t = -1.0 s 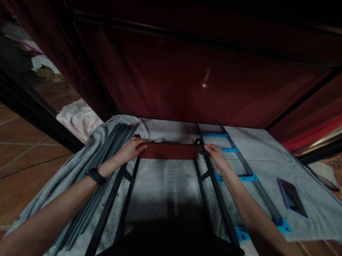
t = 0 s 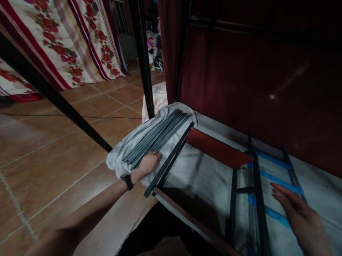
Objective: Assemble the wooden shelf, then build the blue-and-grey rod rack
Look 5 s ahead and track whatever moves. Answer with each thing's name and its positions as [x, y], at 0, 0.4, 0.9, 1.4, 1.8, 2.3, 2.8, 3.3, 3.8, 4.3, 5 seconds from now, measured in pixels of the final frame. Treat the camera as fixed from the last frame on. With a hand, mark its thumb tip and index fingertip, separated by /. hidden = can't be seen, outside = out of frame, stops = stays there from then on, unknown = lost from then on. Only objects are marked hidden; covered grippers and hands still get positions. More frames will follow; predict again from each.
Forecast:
wooden shelf with black metal frame: [216, 149] [216, 149] [216, 149] [214, 143] stops
small metal screw: hidden [174, 129] [277, 177] [269, 165] [259, 158] [255, 159] [255, 157] hidden hidden hidden hidden
left hand: [159, 162]/[158, 163] [172, 129]/[174, 129] [284, 182]/[272, 178] [243, 155]/[251, 149] [243, 155]/[247, 149] [244, 155]/[244, 153] [242, 155]/[244, 154] [242, 156]/[244, 154] [243, 156]/[245, 154] stops
right hand: [275, 193]/[272, 187] [283, 188]/[272, 181] [289, 187]/[278, 181] [275, 168]/[269, 168] [262, 163]/[258, 161] [259, 161]/[256, 159] [255, 157]/[253, 159] [261, 156]/[251, 162] [259, 158]/[254, 160] [261, 158]/[255, 160] [264, 158]/[254, 160]

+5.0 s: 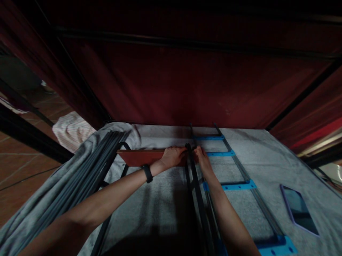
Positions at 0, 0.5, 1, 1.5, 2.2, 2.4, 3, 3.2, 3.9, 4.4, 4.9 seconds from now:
wooden shelf with black metal frame: [152, 156] [153, 156] [152, 156] [153, 157] [153, 157] [152, 160] [149, 162] [147, 162] [142, 167] [129, 171] [123, 175]
small metal screw: hidden hidden hidden hidden hidden hidden [120, 166] [121, 165] [124, 162] [127, 162] [129, 162]
left hand: [183, 154]/[187, 151] [183, 154]/[187, 150] [183, 154]/[186, 151] [183, 154]/[186, 151] [183, 155]/[188, 150] [143, 139]/[148, 135] [119, 171]/[121, 171] [119, 171]/[124, 171] [123, 169]/[127, 169] [124, 171]/[131, 168] [126, 170]/[133, 163]
right hand: [196, 148]/[192, 153] [192, 151]/[192, 153] [191, 147]/[192, 153] [192, 148]/[191, 153] [191, 148]/[190, 154] [197, 147]/[197, 153] [186, 161]/[190, 149] [187, 161]/[189, 149] [125, 157]/[117, 156] [122, 158]/[119, 160] [121, 159]/[118, 161]

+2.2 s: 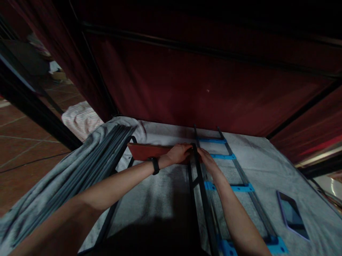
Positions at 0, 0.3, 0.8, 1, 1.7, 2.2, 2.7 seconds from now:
wooden shelf with black metal frame: [159, 152] [161, 155] [157, 157] [155, 156] [151, 160] [140, 162] [135, 165]
small metal screw: hidden hidden [126, 158] [127, 157] [130, 155] [133, 156] [135, 155]
left hand: [188, 153]/[193, 149] [154, 134]/[158, 131] [125, 163]/[128, 163] [125, 163]/[129, 163] [129, 161]/[132, 162] [129, 163]/[136, 161] [131, 162]/[138, 157]
right hand: [197, 147]/[194, 153] [203, 147]/[201, 153] [191, 159]/[194, 149] [191, 160]/[193, 148] [133, 150]/[126, 149] [131, 151]/[127, 152] [130, 151]/[127, 153]

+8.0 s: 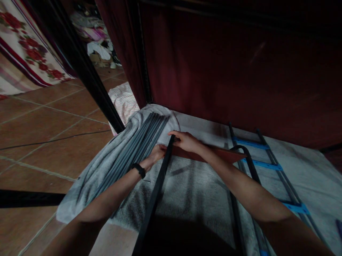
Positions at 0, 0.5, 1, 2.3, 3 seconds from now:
small metal screw: [146, 181] [146, 181] [146, 181] [162, 138] [163, 139]
left hand: [170, 153]/[168, 152] [170, 154]/[168, 153] [168, 157]/[168, 156] [167, 137]/[164, 138] [168, 136]/[165, 137]
right hand: [174, 144]/[166, 136] [174, 144]/[167, 136] [174, 144]/[168, 133] [179, 143]/[170, 136] [180, 143]/[173, 136]

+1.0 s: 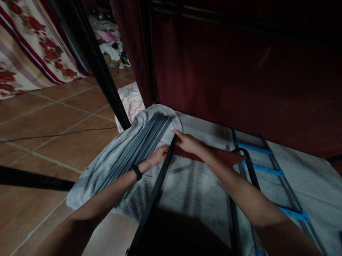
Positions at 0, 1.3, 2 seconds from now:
small metal screw: [149, 181] [165, 136] [165, 137]
left hand: [170, 154]/[170, 154] [171, 136]/[167, 136] [172, 135]/[169, 136]

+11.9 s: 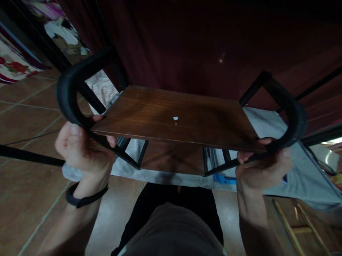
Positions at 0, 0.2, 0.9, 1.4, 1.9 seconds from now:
wooden shelf with black metal frame: [179, 118] [179, 120] [185, 119] [187, 120] [189, 119]
left hand: [76, 128]/[98, 123] [73, 129]/[95, 124] [88, 124]/[96, 111] [129, 151]/[126, 154] [138, 163]/[134, 169]
right hand: [291, 151]/[261, 145] [290, 154]/[261, 146] [281, 156]/[267, 148] [222, 165]/[220, 163] [209, 175]/[207, 180]

